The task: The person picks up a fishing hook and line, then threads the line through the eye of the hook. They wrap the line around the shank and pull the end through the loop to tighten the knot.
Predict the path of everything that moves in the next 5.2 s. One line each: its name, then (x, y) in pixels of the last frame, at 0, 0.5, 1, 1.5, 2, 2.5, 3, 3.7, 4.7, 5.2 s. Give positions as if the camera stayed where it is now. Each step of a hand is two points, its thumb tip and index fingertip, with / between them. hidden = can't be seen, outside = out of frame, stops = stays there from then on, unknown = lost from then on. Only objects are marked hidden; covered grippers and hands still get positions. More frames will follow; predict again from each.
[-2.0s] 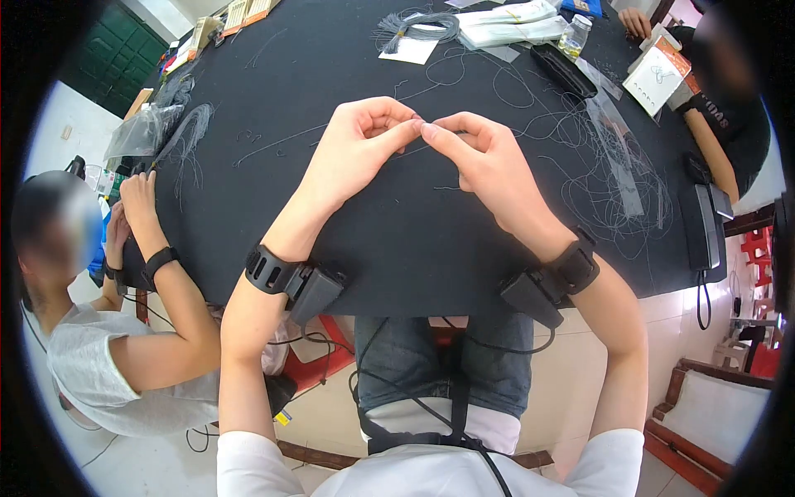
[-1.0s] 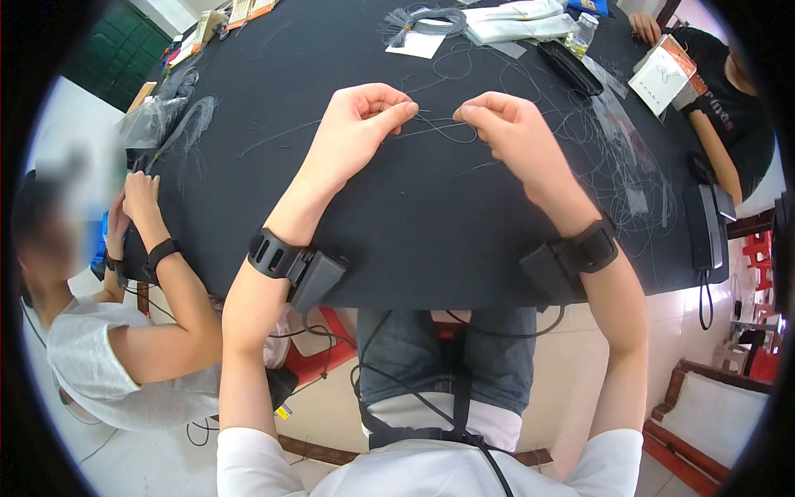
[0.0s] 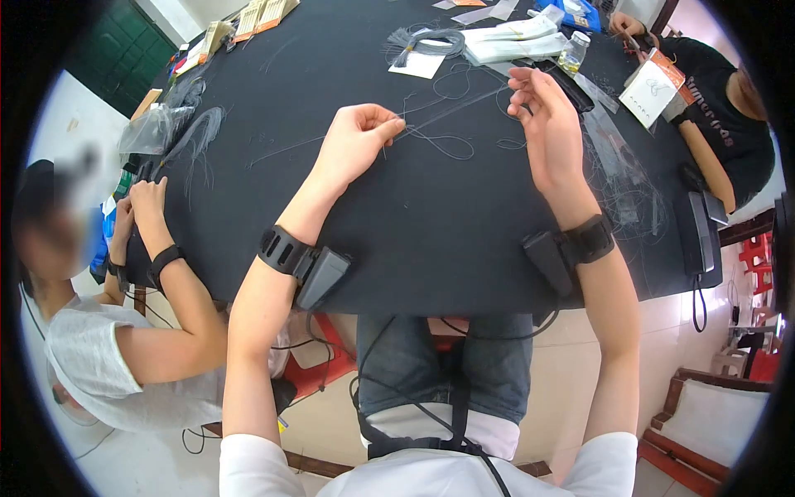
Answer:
small metal fishing hook: (405, 125) (400, 131) (417, 108) (439, 142) (443, 152) (444, 152) (442, 144) (431, 126) (446, 152) (433, 127)
thin gray fishing line: (435, 127) (437, 131) (442, 131) (453, 128) (452, 140) (452, 141) (447, 141) (436, 135) (451, 145) (445, 133)
left hand: (403, 122)/(403, 125) (399, 129)/(395, 133) (410, 108)/(410, 108) (428, 140)/(433, 127) (430, 150)/(439, 138) (434, 151)/(441, 138) (429, 147)/(434, 135) (421, 130)/(423, 126) (431, 157)/(439, 151) (421, 132)/(425, 125)
right hand: (540, 75)/(511, 71) (565, 79)/(537, 71) (509, 96)/(479, 114) (479, 145)/(466, 173) (473, 153)/(461, 183) (472, 151)/(461, 184) (465, 143)/(454, 165) (442, 154)/(445, 167) (465, 129)/(462, 138) (466, 129)/(466, 141)

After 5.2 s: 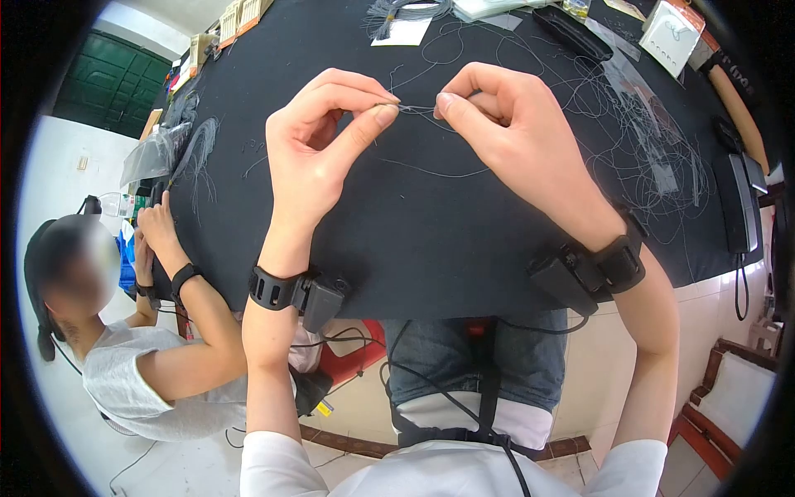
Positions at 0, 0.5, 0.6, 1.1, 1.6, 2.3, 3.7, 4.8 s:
small metal fishing hook: (401, 107) (401, 106) (403, 108) (412, 112) (403, 108) (410, 115) (418, 119) (419, 115)
thin gray fishing line: (419, 111) (413, 114) (412, 113) (416, 117) (415, 113) (416, 119) (429, 169) (414, 132)
left hand: (387, 116)/(390, 107) (388, 113)/(387, 107) (390, 116)/(391, 108) (396, 123)/(400, 112) (389, 114)/(389, 107) (399, 122)/(402, 113) (408, 128)/(408, 121) (404, 121)/(409, 112)
right hand: (445, 100)/(451, 114) (434, 128)/(437, 125) (431, 122)/(433, 113) (431, 116)/(435, 114) (434, 115)/(439, 113) (427, 128)/(441, 128) (428, 125)/(437, 129) (414, 148)/(412, 158)

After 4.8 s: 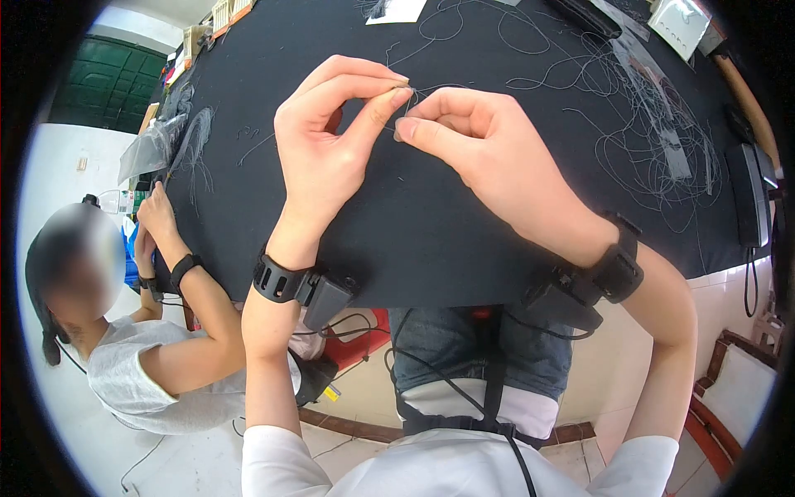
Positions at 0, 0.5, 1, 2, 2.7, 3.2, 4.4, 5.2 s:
small metal fishing hook: (414, 91) (420, 98) (438, 120) (444, 129) (399, 88) hidden (405, 93) (427, 110)
thin gray fishing line: (409, 108) (441, 106) (446, 176) (456, 119) (399, 107) (446, 183) (410, 105) (447, 180)
left hand: (398, 97)/(402, 87) (397, 103)/(403, 94) (417, 120)/(421, 112) (419, 129)/(424, 114) (383, 90)/(383, 80) (408, 120)/(413, 109) (386, 95)/(390, 84) (414, 119)/(417, 113)
right hand: (409, 125)/(407, 136) (445, 76)/(438, 86) (436, 92)/(424, 104) (435, 90)/(427, 101) (410, 133)/(413, 142) (416, 117)/(412, 128) (419, 123)/(420, 128) (427, 94)/(430, 121)

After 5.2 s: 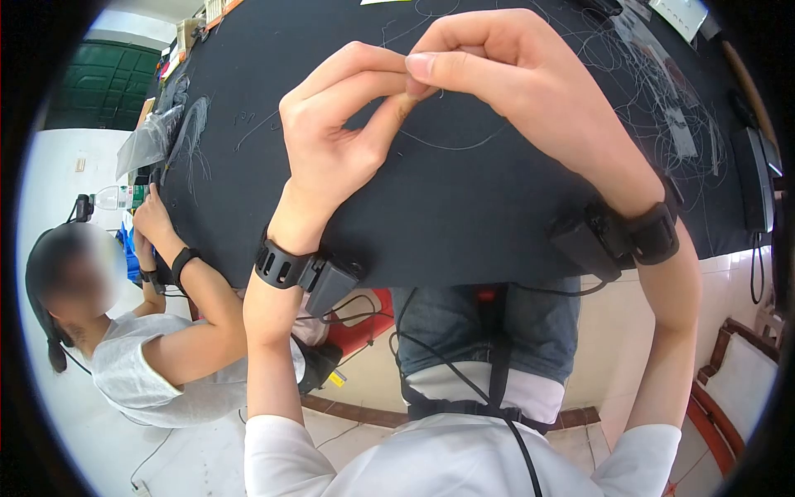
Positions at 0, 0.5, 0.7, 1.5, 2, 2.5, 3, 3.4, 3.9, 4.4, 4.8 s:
small metal fishing hook: (427, 79) (442, 90) (438, 83) (423, 84) (442, 92) (436, 87) (410, 64) (425, 84) (442, 92) stops
thin gray fishing line: (450, 148) (452, 82) (451, 171) (448, 136) (455, 83) (450, 151) (439, 149) (449, 134) (456, 83) (457, 84) (448, 146)
left hand: (413, 89)/(416, 82) (421, 92)/(422, 79) (420, 89)/(421, 73) (402, 82)/(407, 70) (418, 92)/(426, 80) (409, 87)/(414, 74) (389, 67)/(393, 55) (403, 81)/(409, 73) (417, 89)/(423, 79) (419, 93)/(424, 81) (412, 90)/(416, 76)
right hand: (426, 58)/(430, 87) (444, 45)/(444, 64) (419, 77)/(416, 84) (432, 54)/(437, 85) (438, 33)/(436, 62) (429, 65)/(429, 80) (416, 91)/(418, 104) (428, 52)/(437, 81) (429, 47)/(429, 77) (443, 44)/(440, 68) (426, 71)/(426, 84)

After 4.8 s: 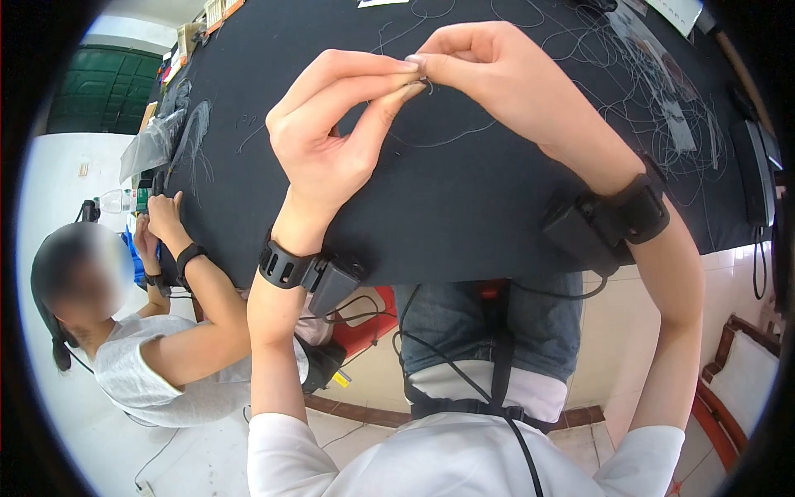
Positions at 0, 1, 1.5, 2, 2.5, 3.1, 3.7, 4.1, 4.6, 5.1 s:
small metal fishing hook: (429, 84) (351, 38) (406, 64) (417, 60) (420, 65) (412, 69) (409, 62) (347, 39) (352, 37) (396, 56)
thin gray fishing line: (441, 142) (352, 55) (420, 55) (422, 136) (428, 136) (422, 56) (421, 74) (357, 77) (386, 67) (400, 93)
left hand: (403, 87)/(407, 73) (338, 46)/(334, 38) (385, 73)/(391, 58) (398, 74)/(401, 53) (406, 74)/(410, 56) (400, 74)/(404, 63) (395, 63)/(395, 55) (337, 42)/(348, 36) (347, 41)/(350, 34) (385, 64)/(391, 49)
right hand: (417, 68)/(419, 82) (383, 92)/(375, 99) (434, 58)/(414, 72) (431, 57)/(418, 73) (433, 60)/(417, 77) (429, 69)/(412, 83) (433, 58)/(418, 64) (382, 106)/(358, 112) (427, 52)/(421, 52) (408, 65)/(413, 66)

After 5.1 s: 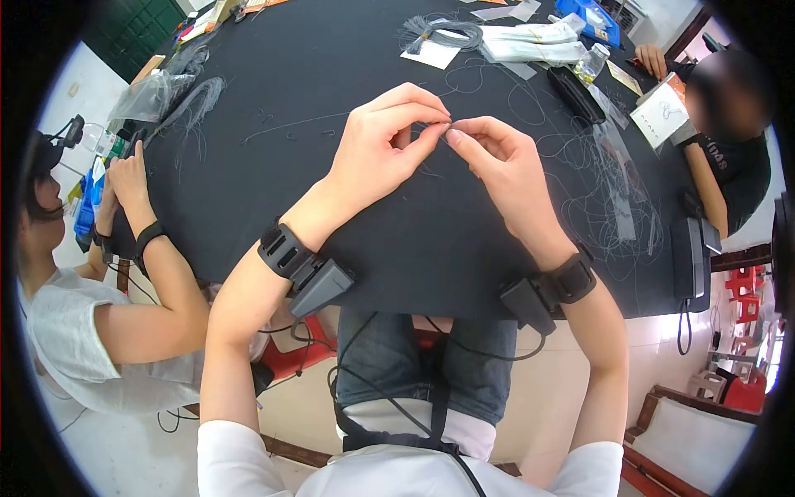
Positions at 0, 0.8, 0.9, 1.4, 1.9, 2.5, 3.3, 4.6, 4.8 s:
small metal fishing hook: (450, 125) (453, 129) (448, 124) (428, 107) (420, 105) (431, 117) (455, 149) (453, 147) (435, 119)
thin gray fishing line: (439, 154) (457, 147) (461, 134) (467, 97) (470, 97) (484, 107) (462, 144) (473, 148) (460, 128)
left hand: (438, 128)/(449, 119) (444, 129)/(450, 125) (442, 123)/(446, 120) (422, 103)/(426, 104) (414, 98)/(418, 98) (423, 114)/(427, 116) (447, 147)/(449, 152) (441, 145)/(446, 145) (421, 110)/(428, 120)
right hand: (455, 136)/(451, 135) (471, 139)/(473, 138) (481, 132)/(485, 132) (570, 89)/(577, 93) (635, 104)/(640, 110) (661, 117)/(665, 126) (479, 147)/(475, 157) (528, 121)/(512, 143) (534, 113)/(515, 128)

